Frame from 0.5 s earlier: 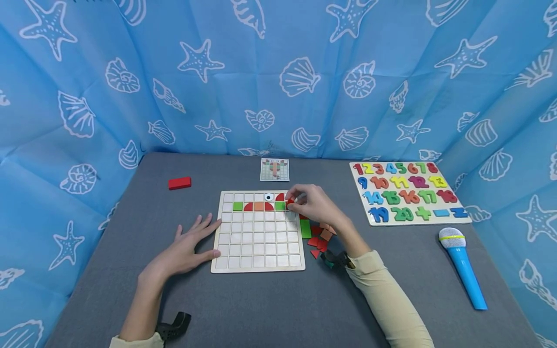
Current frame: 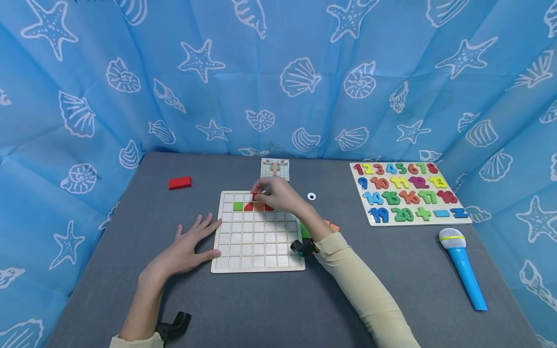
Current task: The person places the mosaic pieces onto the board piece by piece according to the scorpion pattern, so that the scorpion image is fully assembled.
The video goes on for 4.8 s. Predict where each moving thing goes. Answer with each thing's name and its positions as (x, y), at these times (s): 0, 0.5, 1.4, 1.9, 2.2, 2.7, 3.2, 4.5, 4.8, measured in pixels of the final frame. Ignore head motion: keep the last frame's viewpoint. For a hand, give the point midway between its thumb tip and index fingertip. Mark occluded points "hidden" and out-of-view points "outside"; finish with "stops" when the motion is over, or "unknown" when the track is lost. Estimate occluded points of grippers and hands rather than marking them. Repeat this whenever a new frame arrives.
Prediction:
red quarter-circle tile: (256, 196) (240, 196) stops
red quarter-circle tile: (304, 215) (304, 215) (304, 215) (304, 215) (304, 215) (308, 214) (309, 207) (253, 204) (239, 203)
right hand: (259, 197) (244, 193) (247, 198) (283, 205) (305, 214) (311, 219) (310, 212) (258, 207) (244, 202)

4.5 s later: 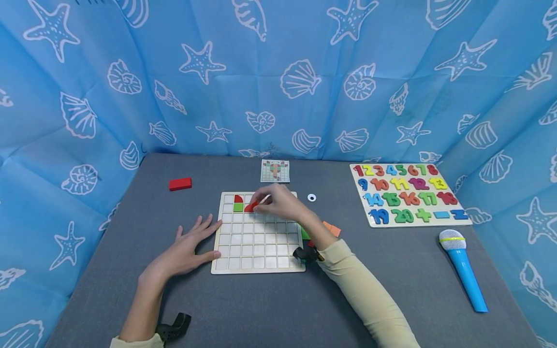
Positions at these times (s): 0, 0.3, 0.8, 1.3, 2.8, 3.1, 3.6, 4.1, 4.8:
red quarter-circle tile: (253, 205) (239, 204) (227, 205) stops
green square tile: (305, 225) (305, 225) (305, 225) (305, 225) (305, 225) (305, 225) (307, 225) (285, 220) (251, 216)
right hand: (258, 208) (245, 203) (230, 201) (229, 207) (284, 215) (305, 223) (309, 225) (291, 220) (257, 219)

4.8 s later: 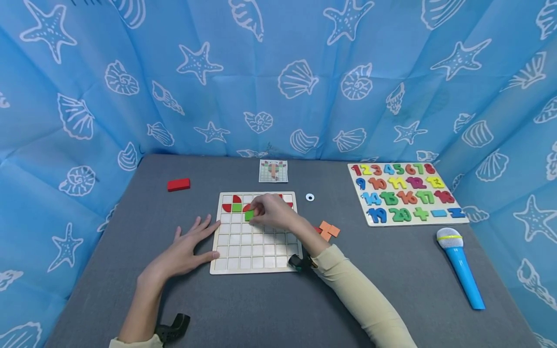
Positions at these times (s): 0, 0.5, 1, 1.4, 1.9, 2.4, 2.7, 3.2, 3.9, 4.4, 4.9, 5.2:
green square tile: (305, 235) (305, 235) (305, 235) (305, 235) (307, 234) (293, 225) (280, 216) (268, 216) stops
right hand: (255, 219) (254, 219) (279, 223) (306, 233) (308, 235) (300, 225) (287, 219) (275, 219) (285, 212) (308, 201) (313, 198) (311, 197)

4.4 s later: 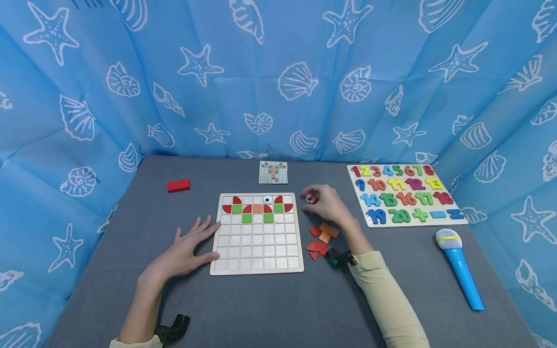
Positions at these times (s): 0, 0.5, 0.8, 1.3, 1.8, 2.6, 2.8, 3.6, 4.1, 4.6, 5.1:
round white eye tile: (309, 198) (309, 197) (308, 198) (283, 199) (254, 198) (247, 200) stops
red quarter-circle tile: (315, 232) (315, 232) (315, 232) (315, 232) (315, 232) (315, 232) (315, 232) (315, 232) (314, 230) (310, 228) (284, 232)
right hand: (307, 202) (312, 199) (311, 198) (286, 200) (256, 200) (250, 200) (250, 200) (293, 214) (318, 233) (313, 231) (290, 233)

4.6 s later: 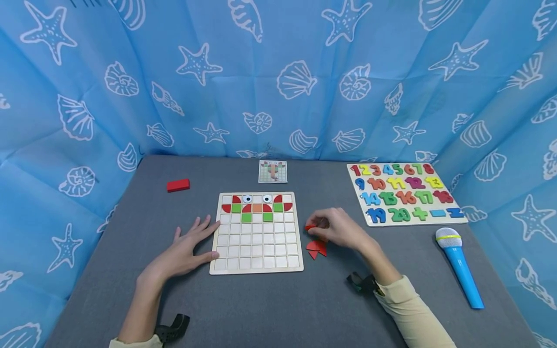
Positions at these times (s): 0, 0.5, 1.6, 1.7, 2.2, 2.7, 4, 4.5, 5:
red quarter-circle tile: (310, 227) (284, 232) (267, 227) stops
red quarter-circle tile: (312, 246) (312, 246) (312, 246) (312, 246) (312, 246) (312, 245) (265, 230) (247, 226) (246, 227)
right hand: (312, 231) (289, 232) (273, 228) (277, 228) (308, 241) (316, 246) (270, 229) (251, 226) (248, 229)

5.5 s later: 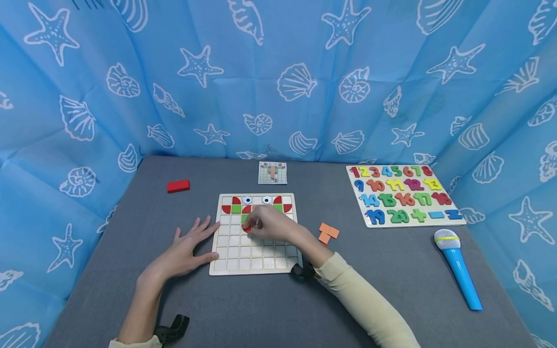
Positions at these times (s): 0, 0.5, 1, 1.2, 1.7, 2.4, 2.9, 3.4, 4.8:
orange square tile: (324, 228) (324, 228) (324, 228) (324, 228) (325, 229) (297, 221) (265, 217) (257, 218) (257, 218)
right hand: (252, 233) (279, 235) (321, 235) (329, 229) (329, 229) (304, 222) (272, 219) (263, 221) (334, 232)

